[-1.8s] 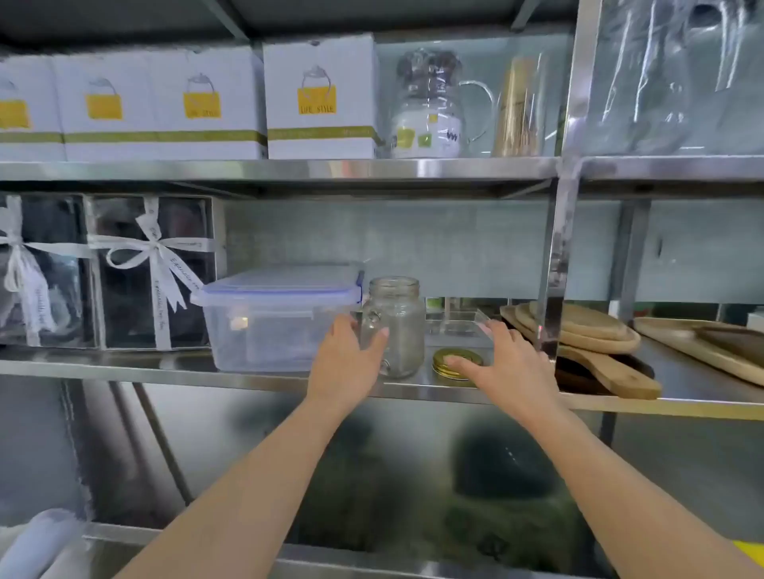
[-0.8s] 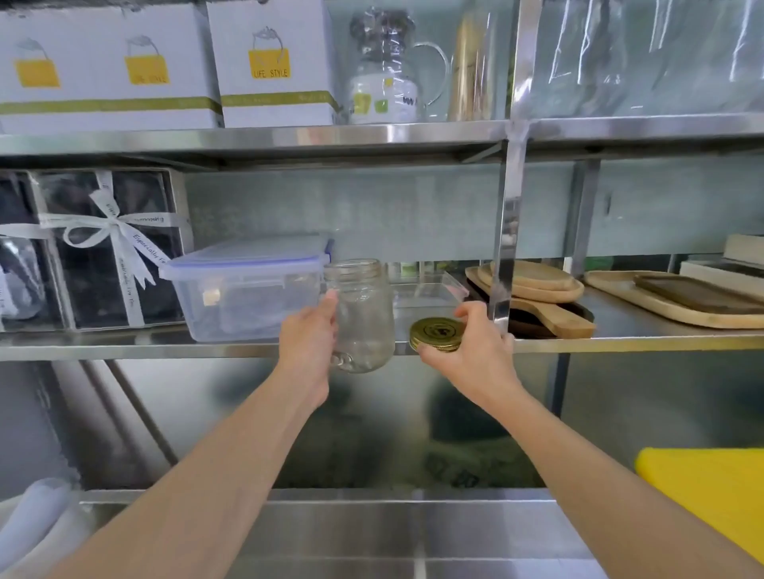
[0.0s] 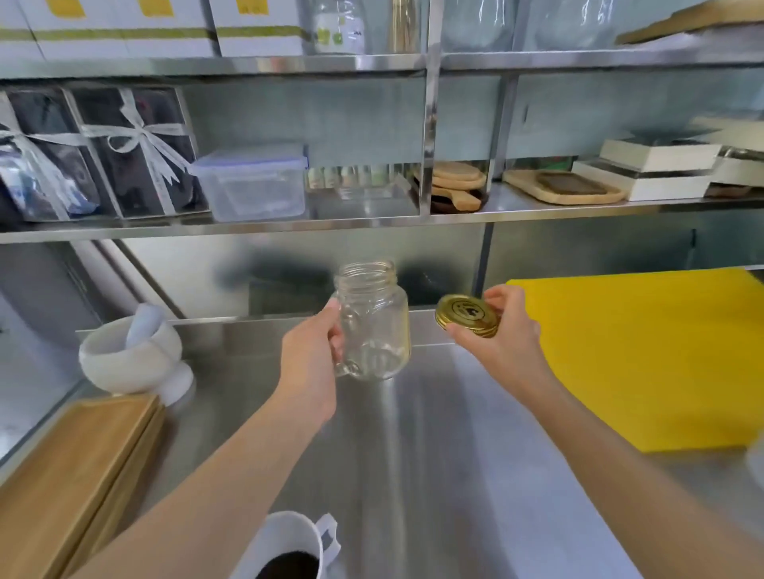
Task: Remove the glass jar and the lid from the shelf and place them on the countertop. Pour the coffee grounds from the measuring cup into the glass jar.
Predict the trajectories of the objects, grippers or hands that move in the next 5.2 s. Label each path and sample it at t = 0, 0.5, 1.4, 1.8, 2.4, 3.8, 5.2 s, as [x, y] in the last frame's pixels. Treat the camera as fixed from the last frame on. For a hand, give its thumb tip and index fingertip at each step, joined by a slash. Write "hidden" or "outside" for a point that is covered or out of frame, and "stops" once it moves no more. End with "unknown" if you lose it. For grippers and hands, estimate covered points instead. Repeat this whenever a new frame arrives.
clear glass jar with handle: [371, 321] [422, 459] [418, 570] outside outside stops
gold metal jar lid: [467, 315] [503, 445] outside outside stops
translucent white plastic measuring cup: [286, 553] [286, 553] [286, 553] [286, 553] [286, 553] [273, 462] [489, 458]
left hand: [337, 302]/[341, 321] [385, 439]/[390, 468] [379, 551]/outside [373, 560]/outside [323, 560]/outside [285, 554]/[171, 439] outside/[381, 482]
right hand: [442, 325]/[480, 293] [475, 455]/[517, 415] outside/[513, 571] outside [467, 519]/[468, 482] [318, 430]/[317, 435] [548, 436]/[548, 459]

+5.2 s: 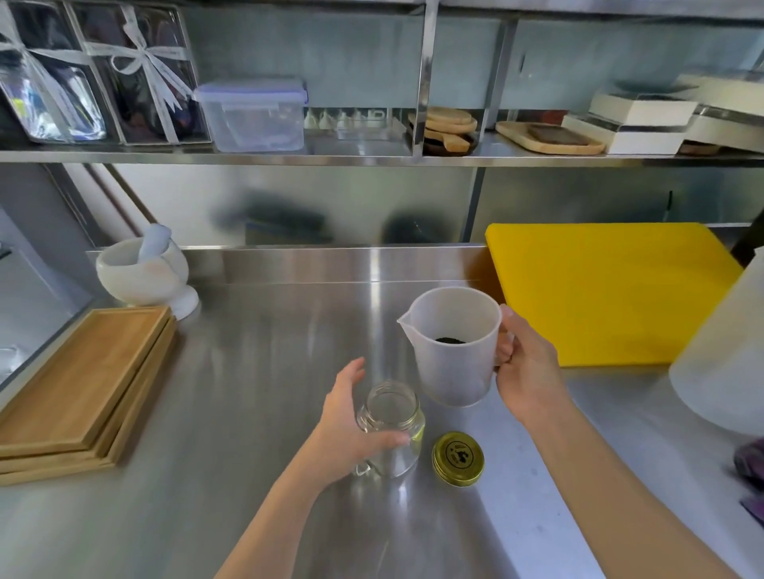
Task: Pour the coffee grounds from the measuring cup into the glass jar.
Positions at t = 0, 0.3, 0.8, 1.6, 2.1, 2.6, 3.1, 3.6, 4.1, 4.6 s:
translucent white plastic measuring cup: [455, 344] [445, 357] [448, 371] [436, 368] [427, 366] [419, 363] [418, 362] [413, 363] [408, 366] [399, 372]
left hand: [411, 440]/[367, 355] [421, 447]/[359, 379] [407, 455]/[387, 396] [396, 467]/[369, 397] [371, 442]/[350, 411] [354, 433]/[350, 453] stops
right hand: [498, 311]/[497, 330] [484, 323]/[491, 350] [477, 332]/[472, 341] [439, 334]/[442, 332] [423, 336]/[430, 333] [416, 350]/[423, 339] [412, 353]/[421, 342] [409, 354]/[413, 341] [401, 358]/[406, 344] [392, 368]/[401, 354]

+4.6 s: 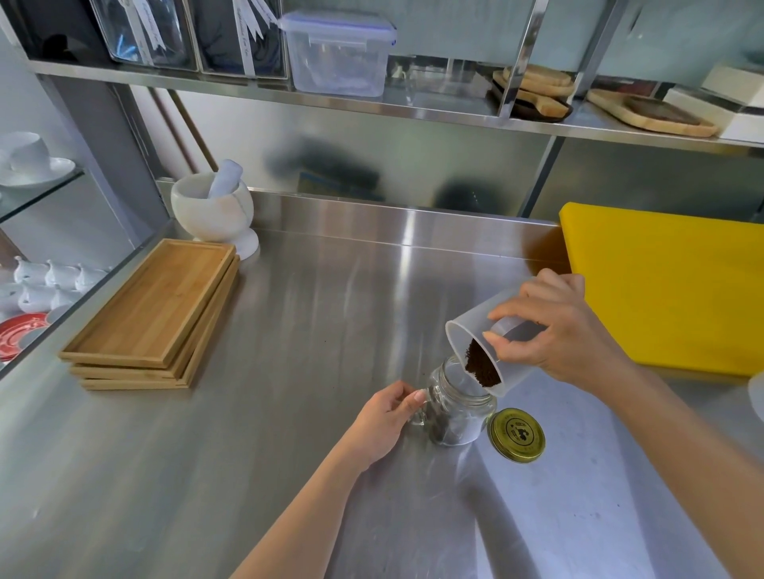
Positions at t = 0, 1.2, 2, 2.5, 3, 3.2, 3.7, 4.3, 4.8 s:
translucent white plastic measuring cup: [500, 341] [510, 324] [512, 321] [508, 324] [500, 334] [501, 330] [495, 333] [498, 327] [496, 325]
right hand: [490, 336]/[498, 323] [497, 327]/[508, 312] [503, 326]/[513, 307] [497, 329]/[506, 311] [486, 330]/[498, 315] [488, 326]/[498, 312] [482, 333]/[491, 319] stops

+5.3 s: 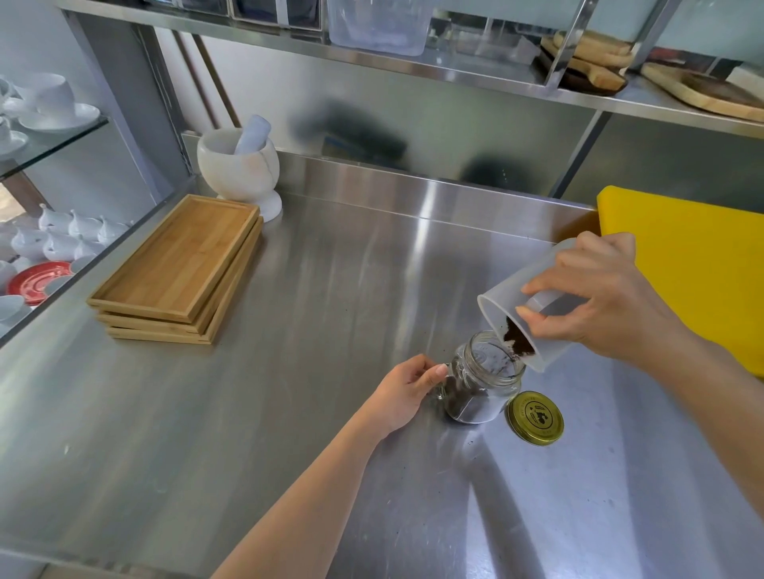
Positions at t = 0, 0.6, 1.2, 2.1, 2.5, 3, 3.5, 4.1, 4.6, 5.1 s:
translucent white plastic measuring cup: [537, 304] [539, 303] [539, 302] [535, 300] [536, 300] [536, 300] [526, 303] [527, 301] [522, 309] [530, 320]
right hand: [523, 312]/[534, 298] [525, 311]/[538, 298] [521, 302]/[537, 293] [519, 304]/[530, 293] [519, 306]/[530, 294] [524, 316]/[532, 297] [516, 338]/[518, 314] [514, 325]/[522, 304] [509, 331]/[514, 309] [539, 304]/[542, 294]

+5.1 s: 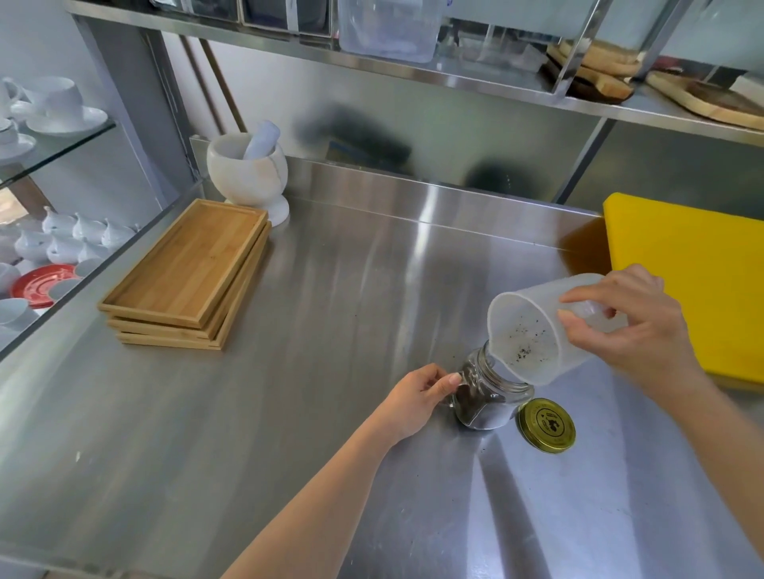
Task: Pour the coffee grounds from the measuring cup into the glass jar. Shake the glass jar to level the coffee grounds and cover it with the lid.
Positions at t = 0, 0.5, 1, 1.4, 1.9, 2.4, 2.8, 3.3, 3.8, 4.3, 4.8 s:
clear glass jar with handle: [491, 390] [496, 384] [494, 385] [494, 383] [489, 382] [489, 380] [515, 360] [501, 362] [500, 359] [480, 368] [442, 362]
translucent white plastic measuring cup: [548, 328] [579, 312] [547, 335] stops
left hand: [458, 375]/[447, 394] [457, 375]/[446, 395] [457, 374]/[450, 394] [453, 370]/[447, 394] [438, 352]/[439, 376] [445, 355]/[467, 360] [449, 290]/[456, 281] [413, 268]/[400, 246] [359, 265]/[341, 247] [415, 304]/[420, 335] [403, 352]/[401, 367]
right hand: [558, 313]/[560, 303] [627, 295]/[624, 302] [583, 342]/[577, 345] [585, 339]/[589, 330] [498, 423]/[513, 349] [474, 419]/[498, 347] [489, 393]/[521, 334] [474, 399]/[508, 334] [472, 394]/[512, 327] [453, 410]/[486, 338] [507, 349]/[534, 291]

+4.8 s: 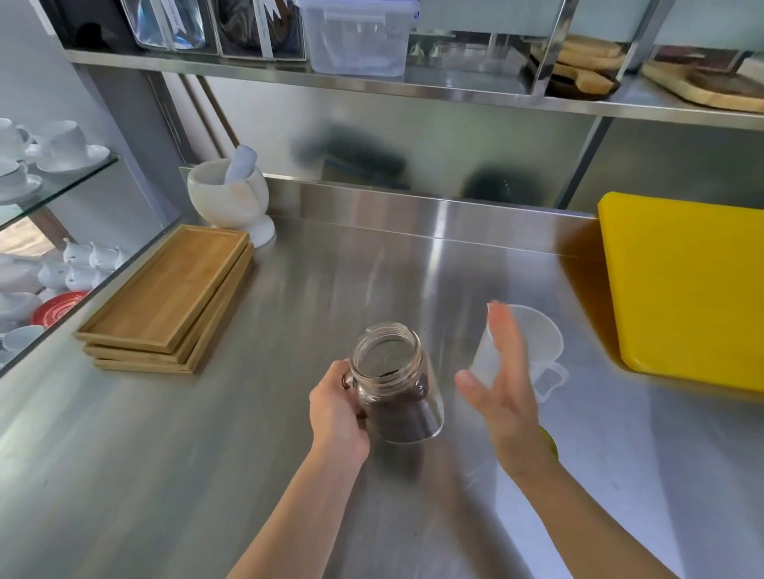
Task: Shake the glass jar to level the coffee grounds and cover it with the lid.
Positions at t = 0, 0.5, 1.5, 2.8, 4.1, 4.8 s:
clear glass jar with handle: [396, 384] [419, 392] [462, 385] [430, 429] [431, 439] [433, 437]
gold metal jar lid: [546, 444] [546, 444] [546, 444] [521, 442] [439, 410] [437, 407]
left hand: [359, 374]/[348, 392] [376, 362]/[371, 372] [424, 326]/[400, 368] [394, 388]/[376, 423] [390, 385]/[380, 426] [388, 385]/[387, 426]
right hand: [447, 372]/[487, 306] [402, 447]/[424, 350] [424, 432]/[460, 355] [496, 458]/[511, 405] [417, 445]/[413, 382] [409, 432]/[430, 375]

